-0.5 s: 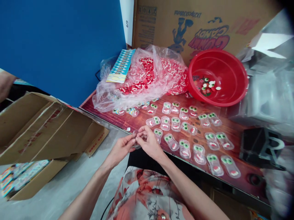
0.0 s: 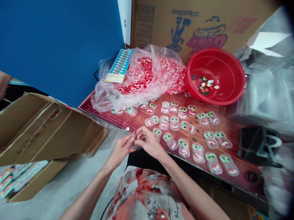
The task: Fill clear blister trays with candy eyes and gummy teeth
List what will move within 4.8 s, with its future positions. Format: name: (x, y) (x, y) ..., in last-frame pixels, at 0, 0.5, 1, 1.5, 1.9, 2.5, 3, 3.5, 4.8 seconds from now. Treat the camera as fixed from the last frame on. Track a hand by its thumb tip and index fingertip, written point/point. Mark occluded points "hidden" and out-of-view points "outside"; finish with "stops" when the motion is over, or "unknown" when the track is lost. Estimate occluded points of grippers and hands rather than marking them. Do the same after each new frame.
clear plastic blister tray: (136, 140) (137, 142) (138, 143) (137, 143) (134, 140) (132, 141) (130, 137) hidden (135, 123)
left hand: (138, 137)/(140, 138) (140, 139)/(141, 135) (139, 141)/(137, 131) (137, 144)/(138, 133) (137, 142)/(135, 139) (135, 139)/(132, 141) (133, 140)/(131, 141) (129, 139)/(127, 140) (134, 121)/(134, 119)
right hand: (136, 143)/(137, 136) (137, 142)/(138, 136) (136, 143)/(138, 136) (137, 143)/(138, 137) (137, 144)/(135, 140) (135, 144)/(132, 143) (134, 140)/(133, 139) (130, 139)/(127, 138) (138, 122)/(140, 120)

